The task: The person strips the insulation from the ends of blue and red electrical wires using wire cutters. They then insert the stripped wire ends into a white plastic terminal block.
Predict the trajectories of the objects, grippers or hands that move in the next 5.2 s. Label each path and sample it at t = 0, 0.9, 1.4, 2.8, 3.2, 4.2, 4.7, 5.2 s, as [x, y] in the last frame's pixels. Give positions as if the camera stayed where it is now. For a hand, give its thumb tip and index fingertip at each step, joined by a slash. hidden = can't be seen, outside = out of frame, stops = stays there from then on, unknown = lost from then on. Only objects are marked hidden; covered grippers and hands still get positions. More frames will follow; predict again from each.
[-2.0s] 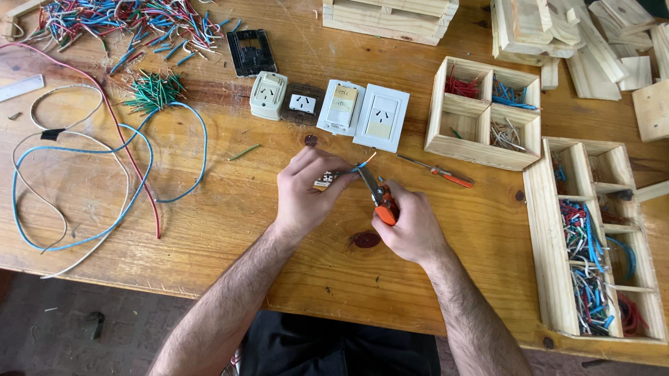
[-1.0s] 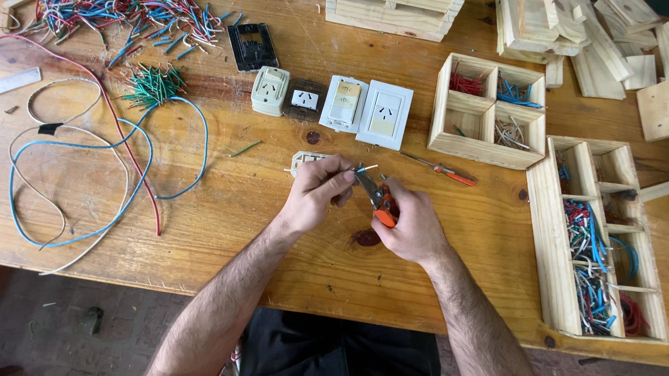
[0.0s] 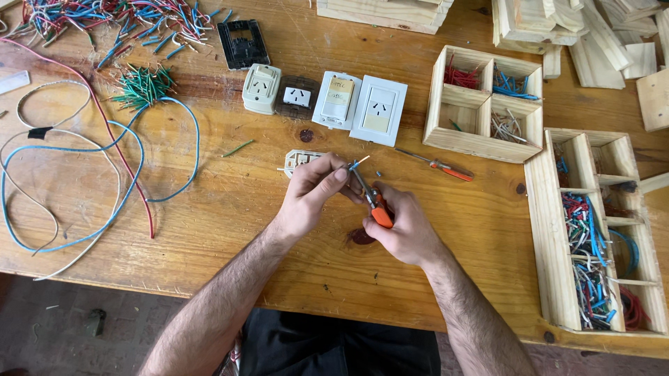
orange-handled cutters: [374, 204] [388, 192] [380, 198] stops
left hand: [345, 170]/[352, 184] [341, 163]/[348, 171] [352, 167]/[355, 169] [354, 175]/[355, 178] [354, 177]/[353, 180] [354, 170]/[348, 168] stops
right hand: [367, 220]/[373, 217] [375, 211]/[377, 203] [376, 216]/[374, 201] [379, 218]/[375, 204] [379, 219]/[375, 204] [379, 212]/[380, 203] stops

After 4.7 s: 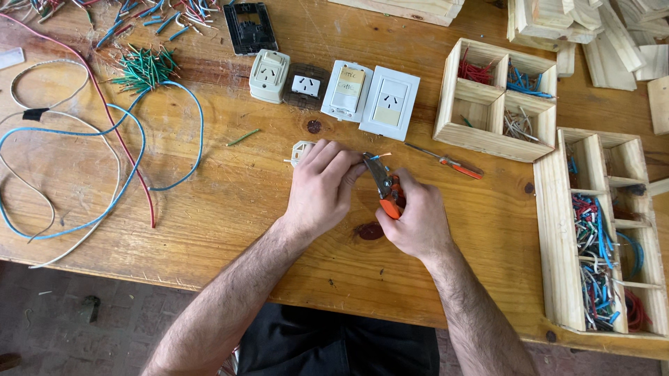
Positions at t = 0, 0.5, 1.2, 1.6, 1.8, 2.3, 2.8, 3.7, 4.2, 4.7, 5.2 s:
orange-handled cutters: [388, 194] [387, 195] [388, 193] [391, 194] [390, 194] [388, 195] [382, 199] [375, 207] [374, 207] [381, 205] [398, 194]
short blue wire piece: [368, 160] [368, 160] [368, 158] [367, 157] [365, 158] [360, 160] [356, 165] [348, 175] [346, 174] [346, 173] [339, 170]
left hand: [365, 163]/[362, 163] [367, 162]/[359, 163] [364, 160]/[360, 157] [362, 162]/[360, 159] [364, 163]/[366, 152] [364, 163]/[360, 156] [360, 169]/[354, 161] [353, 175]/[347, 177] [353, 174]/[347, 174] [354, 172]/[347, 177] [342, 172]/[337, 177]
right hand: [387, 207]/[391, 196] [385, 208]/[391, 197] [387, 206]/[390, 195] [387, 211]/[390, 204] [382, 213]/[384, 208] [378, 213]/[382, 209] [376, 216]/[380, 209] [367, 220]/[373, 216] [363, 216]/[370, 214] [364, 217]/[368, 216] [385, 213]/[386, 204]

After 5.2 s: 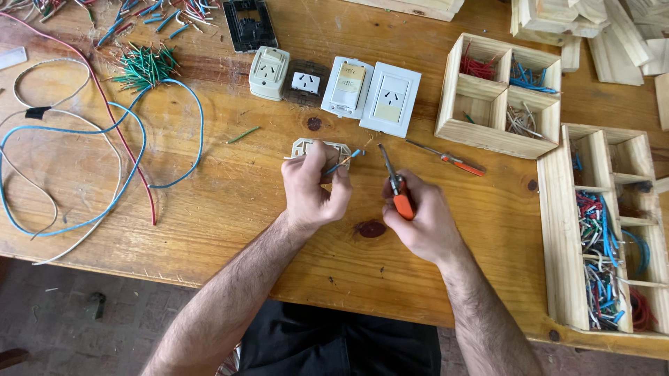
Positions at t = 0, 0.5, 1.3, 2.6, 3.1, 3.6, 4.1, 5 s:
orange-handled cutters: [398, 191] [427, 170] [431, 181] [441, 185] stops
short blue wire piece: [339, 166] [352, 150] [366, 154] [380, 178] [380, 179] [362, 176] [375, 167] [387, 176]
left hand: [341, 168]/[337, 173] [350, 154]/[353, 154] [365, 158]/[365, 152] [382, 179]/[382, 176] [387, 180]/[384, 176] [363, 178]/[360, 175] [375, 167]/[371, 165] [387, 175]/[384, 174]
right hand: [385, 210]/[387, 200] [411, 185]/[437, 161] [414, 191]/[445, 168] [402, 171]/[400, 171] [409, 169]/[406, 168] [478, 153]/[472, 151] [413, 167]/[414, 166] [392, 175]/[390, 172]

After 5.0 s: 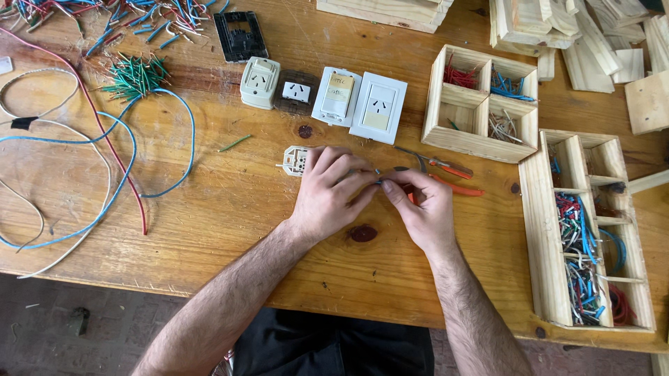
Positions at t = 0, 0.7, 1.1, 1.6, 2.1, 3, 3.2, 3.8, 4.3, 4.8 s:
short blue wire piece: [377, 183] [373, 180] [376, 185] [385, 196] [389, 205] hidden hidden hidden [353, 174] [364, 170]
left hand: [378, 182]/[374, 181] [372, 180]/[368, 179] [376, 187]/[371, 186] [382, 194]/[373, 199] [394, 209]/[387, 201] [403, 229]/[387, 222] [398, 215]/[385, 211] [348, 183]/[351, 168] [346, 181]/[346, 169] [360, 169]/[357, 168]
right hand: [382, 182]/[380, 179] [405, 172]/[399, 174] [414, 184]/[410, 188] [569, 193]/[578, 185] [566, 185]/[576, 174] [557, 227]/[568, 224] [579, 231]/[589, 227] [389, 186]/[389, 171] [370, 173]/[375, 169] [369, 171]/[372, 166]

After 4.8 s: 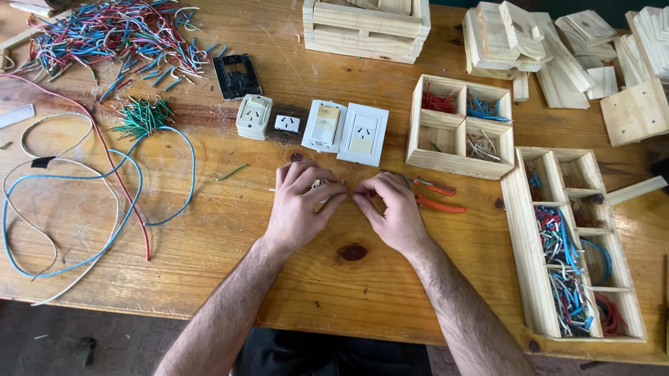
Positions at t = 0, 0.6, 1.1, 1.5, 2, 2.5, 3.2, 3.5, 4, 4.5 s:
orange-handled cutters: [420, 202] [420, 202] [420, 202] [420, 202] [420, 202] [409, 209] [388, 194] [385, 192] [379, 192] [347, 210]
short blue wire piece: [348, 193] [351, 197] [350, 200] [344, 191] [311, 167] hidden hidden hidden [298, 188] [306, 180]
left hand: [344, 193]/[342, 191] [345, 197]/[345, 195] [349, 199]/[348, 194] [341, 191]/[340, 187] [311, 170]/[311, 163] [302, 179]/[312, 171] [296, 191]/[304, 180] [297, 191]/[302, 189] [298, 188]/[297, 165] [306, 191]/[294, 171]
right hand: [353, 194]/[356, 189] [354, 197]/[359, 195] [354, 200]/[359, 198] [360, 197]/[364, 188] [387, 222]/[401, 191] [389, 238]/[417, 193] [384, 219]/[394, 171] [381, 213]/[392, 169] [374, 216]/[386, 166] [353, 228]/[355, 185]

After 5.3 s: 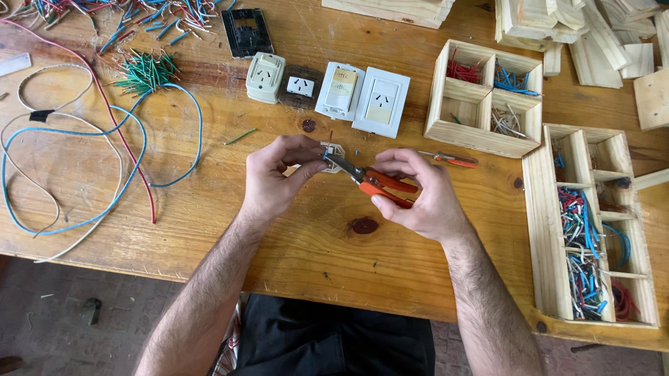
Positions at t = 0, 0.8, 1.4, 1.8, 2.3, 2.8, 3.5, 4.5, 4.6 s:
orange-handled cutters: [370, 181] [368, 181] [387, 177] [387, 178] [374, 182] [367, 179] [365, 184] [367, 179] [370, 177]
left hand: [327, 162]/[321, 142] [325, 164]/[322, 147] [330, 173]/[326, 147] [322, 168]/[322, 156] [326, 171]/[327, 158] [323, 162]/[322, 155] [321, 167]/[326, 171] [324, 158]/[328, 161] [330, 162]/[327, 159]
right hand: [370, 200]/[378, 160] [368, 204]/[374, 161] [367, 204]/[373, 162] [363, 204]/[370, 157] [359, 197]/[369, 178] [351, 203]/[369, 174] [353, 203]/[364, 178] [355, 199]/[368, 175] [355, 197]/[370, 174]

